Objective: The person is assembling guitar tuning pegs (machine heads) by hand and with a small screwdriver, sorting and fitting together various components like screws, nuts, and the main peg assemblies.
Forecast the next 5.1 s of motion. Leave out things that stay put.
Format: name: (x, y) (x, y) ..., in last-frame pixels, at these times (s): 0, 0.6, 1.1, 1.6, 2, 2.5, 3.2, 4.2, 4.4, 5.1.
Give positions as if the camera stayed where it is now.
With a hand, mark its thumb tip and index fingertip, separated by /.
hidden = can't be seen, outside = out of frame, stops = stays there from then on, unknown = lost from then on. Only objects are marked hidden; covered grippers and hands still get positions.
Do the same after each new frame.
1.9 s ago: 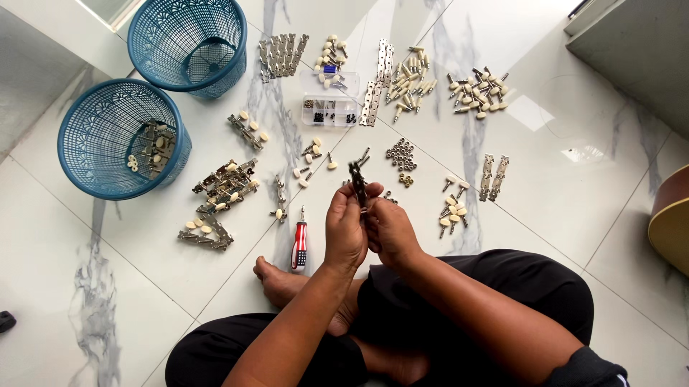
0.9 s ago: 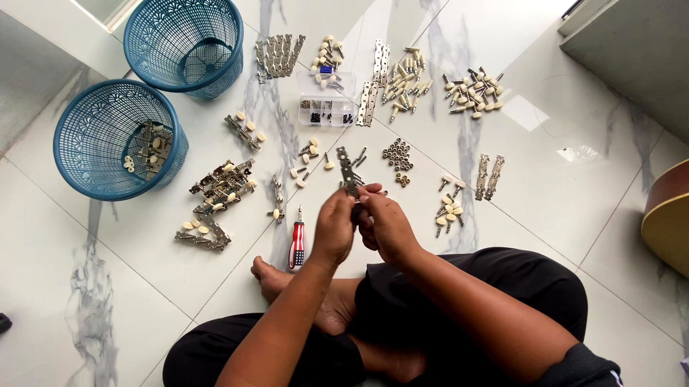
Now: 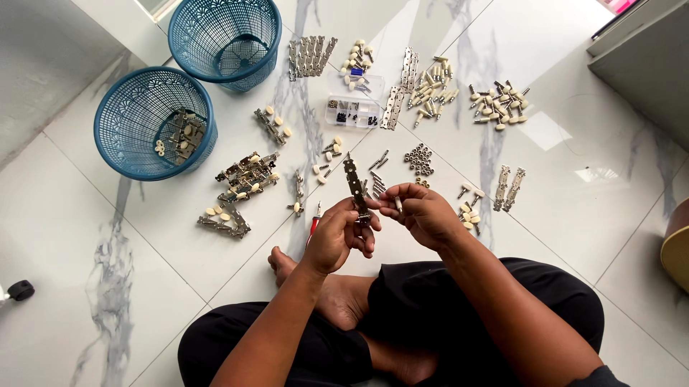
metal tuner mounting plate: (356, 191) (354, 193) (357, 192) (353, 190) (357, 196) (359, 209) (345, 207) (373, 213) stops
left hand: (355, 213)/(376, 204) (351, 209)/(370, 195) (353, 209)/(372, 190) (350, 206)/(369, 191) (356, 209)/(381, 197) (366, 207)/(377, 208) (349, 200)/(365, 198) (365, 219)/(380, 231) (364, 216)/(378, 234) (358, 222)/(368, 223)
right hand: (399, 211)/(389, 194) (389, 195)/(384, 192) (382, 198)/(378, 193) (383, 210)/(371, 223) (365, 217)/(364, 229) (361, 232)/(364, 229) (357, 216)/(363, 214) (374, 221)/(367, 194) (374, 224)/(368, 191) (376, 222)/(368, 208)

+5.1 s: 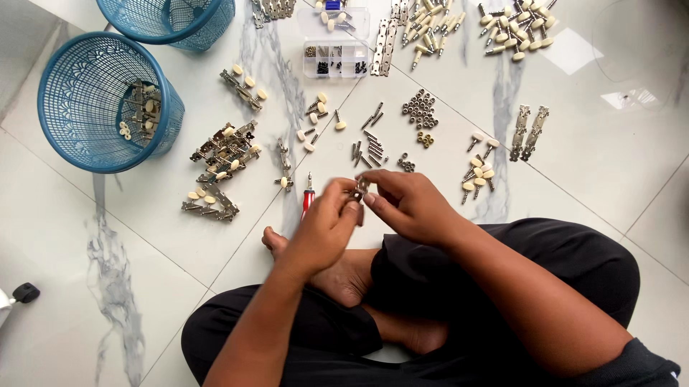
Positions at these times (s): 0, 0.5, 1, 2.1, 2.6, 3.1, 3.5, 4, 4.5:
metal tuner mounting plate: (361, 188) (331, 179) (306, 172) (347, 168) (352, 172) (355, 173) (354, 174) (352, 170) (346, 167)
tuning peg with cream oval knob: hidden (362, 202) (326, 197) hidden hidden hidden hidden hidden hidden
string post with cream sleeve: hidden hidden (380, 199) (371, 182) (372, 184) (373, 185) (373, 187) (370, 186) (365, 179)
left hand: (349, 199)/(360, 199) (301, 177)/(311, 156) (301, 169)/(329, 166) (354, 185)/(358, 184) (358, 188)/(360, 189) (362, 188)/(362, 190) (361, 189)/(362, 193) (355, 187)/(358, 187) (351, 182)/(354, 182)
right hand: (370, 197)/(360, 181) (370, 189)/(369, 199) (393, 186)/(362, 183) (376, 172)/(371, 173) (374, 178)/(369, 180) (371, 180)/(365, 181) (374, 181)/(368, 182) (372, 176)/(371, 178) (375, 176)/(367, 173)

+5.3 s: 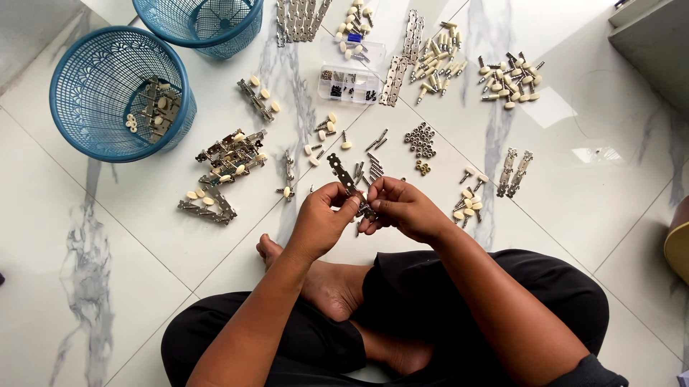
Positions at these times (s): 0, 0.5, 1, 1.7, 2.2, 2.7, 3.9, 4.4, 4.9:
metal tuner mounting plate: (349, 185) (340, 181) (351, 185) (362, 180) (364, 177) (365, 178) (365, 177) (363, 175) (372, 183)
small metal gear: (403, 180) (403, 201) (367, 206) (367, 205) (367, 204) hidden (367, 202) hidden hidden
left hand: (355, 198)/(356, 201) (345, 197)/(345, 198) (355, 199)/(356, 202) (359, 195)/(360, 194) (361, 190)/(363, 190) (362, 190)/(364, 192) (359, 191)/(364, 187) (357, 190)/(358, 182) (359, 191)/(362, 190)
right hand: (372, 204)/(367, 201) (409, 177)/(402, 162) (369, 204)/(367, 197) (371, 203)/(372, 196) (368, 201)/(372, 194) (370, 201)/(371, 197) (369, 196)/(372, 192) (368, 198)/(366, 197) (365, 208)/(365, 204)

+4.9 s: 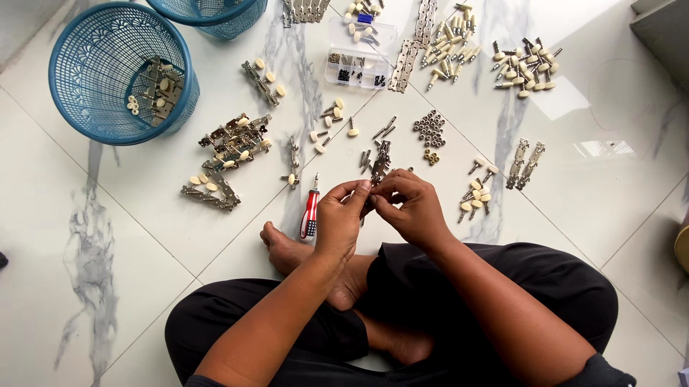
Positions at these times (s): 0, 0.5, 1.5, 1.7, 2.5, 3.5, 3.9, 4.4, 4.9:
metal tuner mounting plate: (379, 172) (388, 177) (411, 170) (413, 169) (425, 183) (417, 182) (420, 185) (407, 186) (397, 186)
tuning peg with cream oval knob: hidden (355, 195) (378, 182) (376, 182) (379, 188) (373, 179) (378, 174) (372, 173) (374, 168)
left hand: (366, 181)/(368, 180) (367, 185)/(367, 185) (376, 192)/(375, 181) (377, 192)/(376, 185) (387, 199)/(384, 188) (377, 196)/(358, 169) (379, 193)/(383, 184) (381, 191)/(380, 182) (376, 185)/(380, 177)
right hand: (371, 198)/(372, 194) (371, 200)/(380, 174) (387, 190)/(392, 164) (389, 192)/(398, 166) (395, 198)/(396, 184) (387, 196)/(383, 186) (387, 195)/(386, 185) (394, 196)/(389, 177) (396, 186)/(396, 175)

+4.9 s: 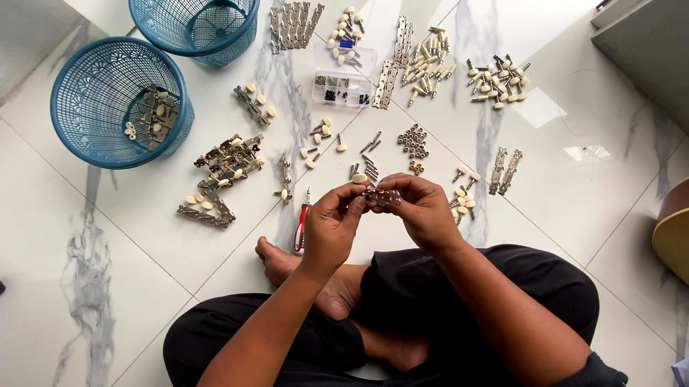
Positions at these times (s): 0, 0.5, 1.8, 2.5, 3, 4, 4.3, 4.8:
metal tuner mounting plate: (382, 197) (365, 187) (390, 181) (394, 185) (388, 181) (373, 178) (368, 176) (359, 175)
tuning peg with cream oval knob: (360, 181) hidden (357, 182) (361, 188) (353, 193) (359, 202) (355, 199) (348, 197)
right hand: (381, 196)/(380, 186) (382, 202)/(383, 192) (379, 199)/(376, 198) (374, 202)/(369, 194) (379, 199)/(375, 193) (371, 192)/(373, 194) (365, 187)/(368, 192) (370, 183)/(370, 180)

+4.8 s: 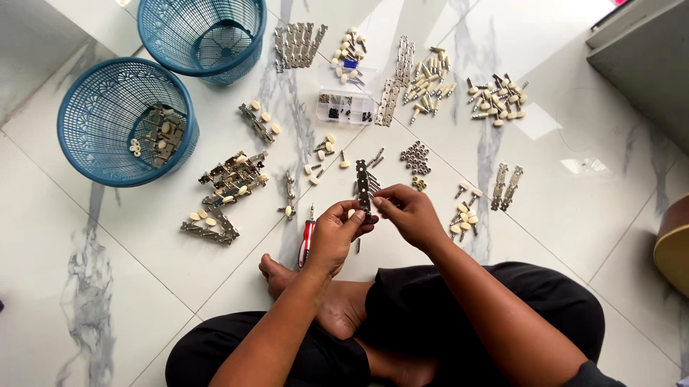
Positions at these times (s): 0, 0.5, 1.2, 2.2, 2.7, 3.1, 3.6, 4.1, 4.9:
metal tuner mounting plate: (364, 191) (344, 180) (349, 180) (351, 184) (351, 184) (351, 185) (353, 185) (359, 183) (364, 189)
tuning peg with cream oval knob: (353, 214) (336, 204) (339, 205) (340, 206) (341, 207) (341, 207) (341, 207) (347, 207) (352, 213)
tiny black screw: hidden hidden hidden hidden hidden hidden (363, 124) (393, 145) (379, 206)
left hand: (361, 212)/(364, 204) (343, 202)/(345, 195) (347, 204)/(348, 194) (345, 205)/(350, 196) (345, 206)/(350, 197) (345, 206)/(350, 197) (347, 207)/(352, 198) (354, 208)/(358, 197) (360, 214)/(361, 202)
right hand: (375, 200)/(375, 197) (375, 118)/(372, 114) (373, 122)/(372, 123) (371, 124)/(371, 129) (369, 131)/(366, 129) (370, 132)/(369, 128) (368, 127)/(367, 123) (396, 147)/(394, 142) (381, 206)/(382, 200)

